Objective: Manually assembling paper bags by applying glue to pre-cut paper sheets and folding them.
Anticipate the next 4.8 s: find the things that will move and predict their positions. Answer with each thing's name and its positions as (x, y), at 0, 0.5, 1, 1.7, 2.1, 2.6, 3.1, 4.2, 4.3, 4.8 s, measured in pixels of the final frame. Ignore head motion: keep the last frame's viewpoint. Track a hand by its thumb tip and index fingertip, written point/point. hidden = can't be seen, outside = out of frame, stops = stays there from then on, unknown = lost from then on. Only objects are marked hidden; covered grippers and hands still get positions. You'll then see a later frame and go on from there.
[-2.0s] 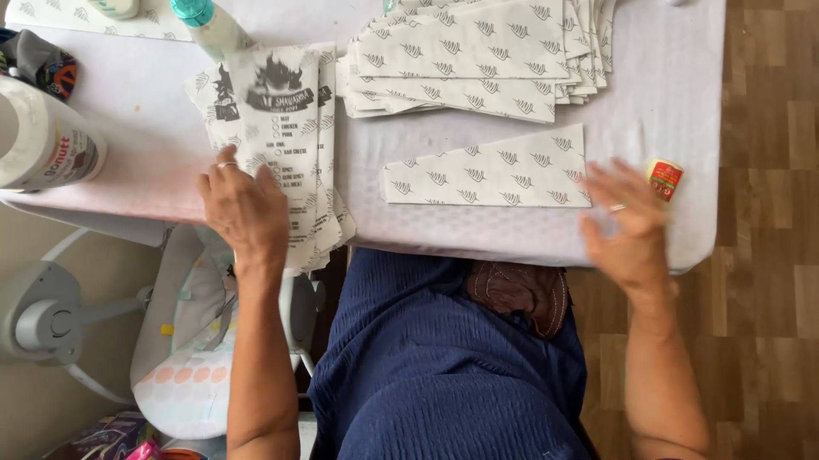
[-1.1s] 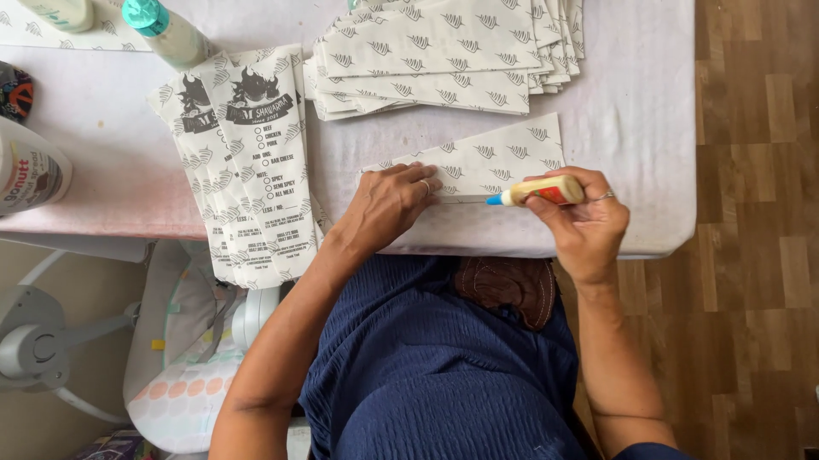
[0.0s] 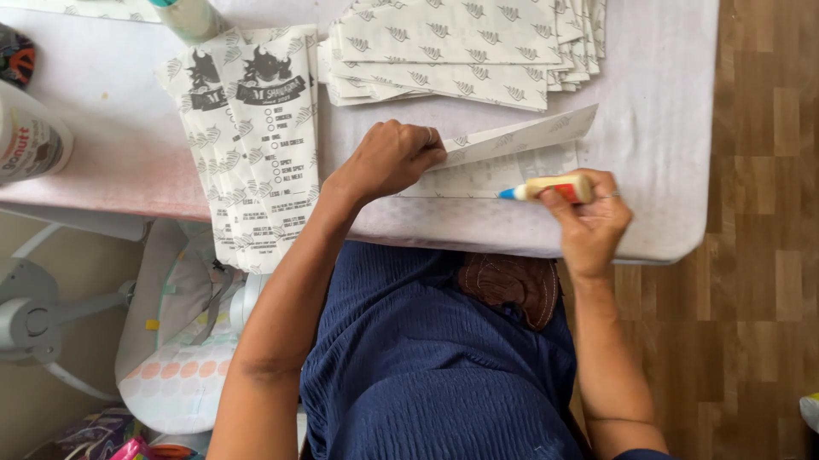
small glue bottle with blue tip: (553, 189) (420, 185) (428, 185) (560, 185) (633, 184) stops
printed white paper bag: (489, 164) (486, 165) (490, 165) (484, 165) (480, 164) (479, 162) (477, 164) (481, 213) (481, 207) (248, 135)
pile of leaf-patterned folded paper sheets: (463, 49) (463, 49) (463, 49) (463, 49) (463, 49) (463, 49) (463, 49) (463, 49) (463, 49) (464, 31)
left hand: (439, 154)/(432, 156) (437, 151)/(432, 157) (438, 152)/(435, 159) (437, 196)/(439, 193) (436, 197)/(443, 194) (425, 205)/(444, 194) (457, 187)/(446, 171) (456, 251)/(484, 221) (444, 246)/(452, 216) (238, 165)/(184, 154)
right hand: (542, 190)/(566, 181) (412, 190)/(425, 179) (417, 190)/(431, 177) (592, 173)/(593, 175) (543, 192)/(541, 189) (479, 173)/(487, 130) (493, 194)/(523, 123) (565, 151)/(591, 117) (537, 120)/(556, 83) (498, 64)/(485, 66)

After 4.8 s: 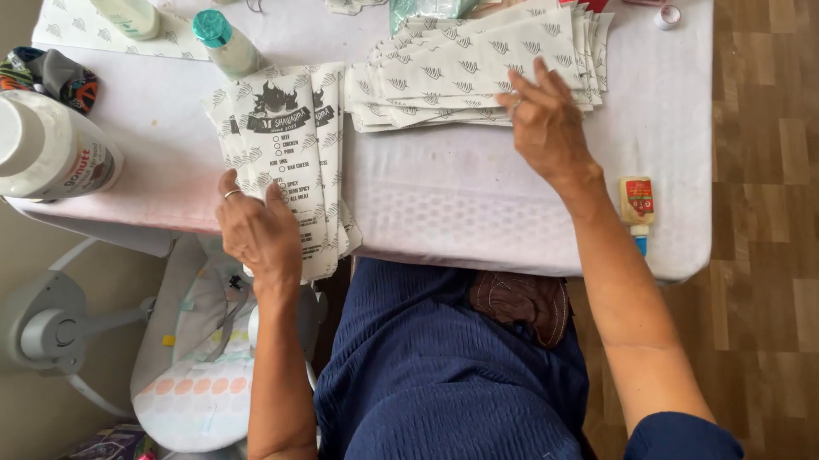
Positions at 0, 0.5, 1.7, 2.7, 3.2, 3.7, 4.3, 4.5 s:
small glue bottle with blue tip: (637, 207) (637, 207) (642, 200) (639, 202) (501, 209) (454, 205) (631, 189) (631, 189)
printed white paper bag: hidden (486, 136) (505, 185) (505, 189) (496, 185) (495, 182) (487, 186) (487, 186)
pile of leaf-patterned folded paper sheets: (480, 70) (486, 77) (483, 89) stops
left hand: (272, 187)/(226, 176) (429, 176)/(427, 158) (474, 192)/(460, 211) (467, 181)/(462, 181) (465, 173)/(460, 179) (463, 178)/(461, 180) (461, 220)/(461, 218) (428, 223)/(432, 223)
right hand: (511, 98)/(498, 100) (537, 139)/(543, 139) (624, 205)/(642, 192) (631, 201)/(656, 198) (487, 211)/(503, 203) (456, 206)/(470, 197) (553, 208)/(547, 208) (552, 209)/(547, 211)

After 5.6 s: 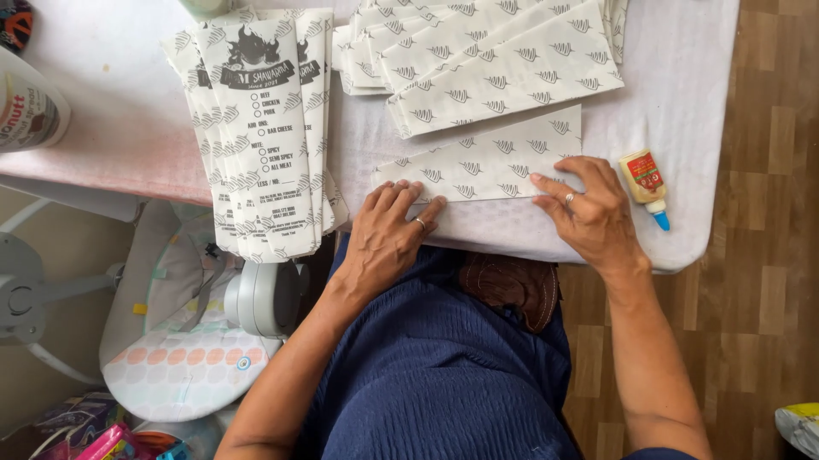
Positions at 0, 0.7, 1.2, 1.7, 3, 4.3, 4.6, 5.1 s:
small glue bottle with blue tip: (644, 181) (644, 181) (644, 181) (644, 181) (692, 180) (585, 194) (486, 204) (620, 184)
printed white paper bag: (486, 164) (487, 162) (479, 161) (491, 166) (262, 129) stops
left hand: (436, 220)/(442, 199) (471, 181)/(465, 187) (387, 201)/(373, 159) (457, 234)/(475, 182) (474, 206)/(473, 190) (459, 170)/(455, 172) (453, 162)/(453, 164) (466, 214)/(464, 190)
right hand: (535, 197)/(538, 179) (522, 186)/(553, 115) (520, 200)/(556, 111) (561, 199)/(606, 133) (667, 183)/(702, 175) (576, 193)/(602, 181) (481, 207)/(495, 196) (624, 169)/(661, 153)

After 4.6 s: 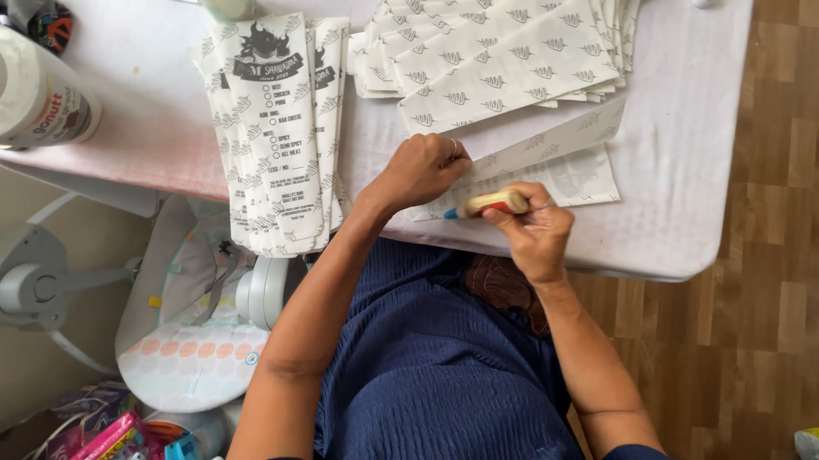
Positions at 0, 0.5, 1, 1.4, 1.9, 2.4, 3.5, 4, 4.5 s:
small glue bottle with blue tip: (493, 204) (627, 188) (661, 193) (661, 193) (661, 193) (661, 193) hidden (676, 188) (575, 193)
printed white paper bag: (518, 169) (516, 171) (514, 170) (515, 171) (505, 171) (500, 172) (276, 128) (296, 135) (296, 135)
left hand: (462, 164)/(462, 167) (473, 215)/(472, 192) (469, 202)/(469, 204) (467, 214)/(476, 202) (442, 205)/(427, 210) (478, 238)/(411, 158) (250, 141)/(227, 109) (476, 202)/(475, 182) (466, 174)/(458, 182)
right hand: (488, 208)/(502, 198) (631, 174)/(669, 159) (568, 203)/(562, 206) (502, 171)/(504, 145) (519, 193)/(548, 127) (518, 201)/(590, 127) (627, 180)/(627, 170) (679, 181)/(702, 175) (560, 196)/(585, 181)

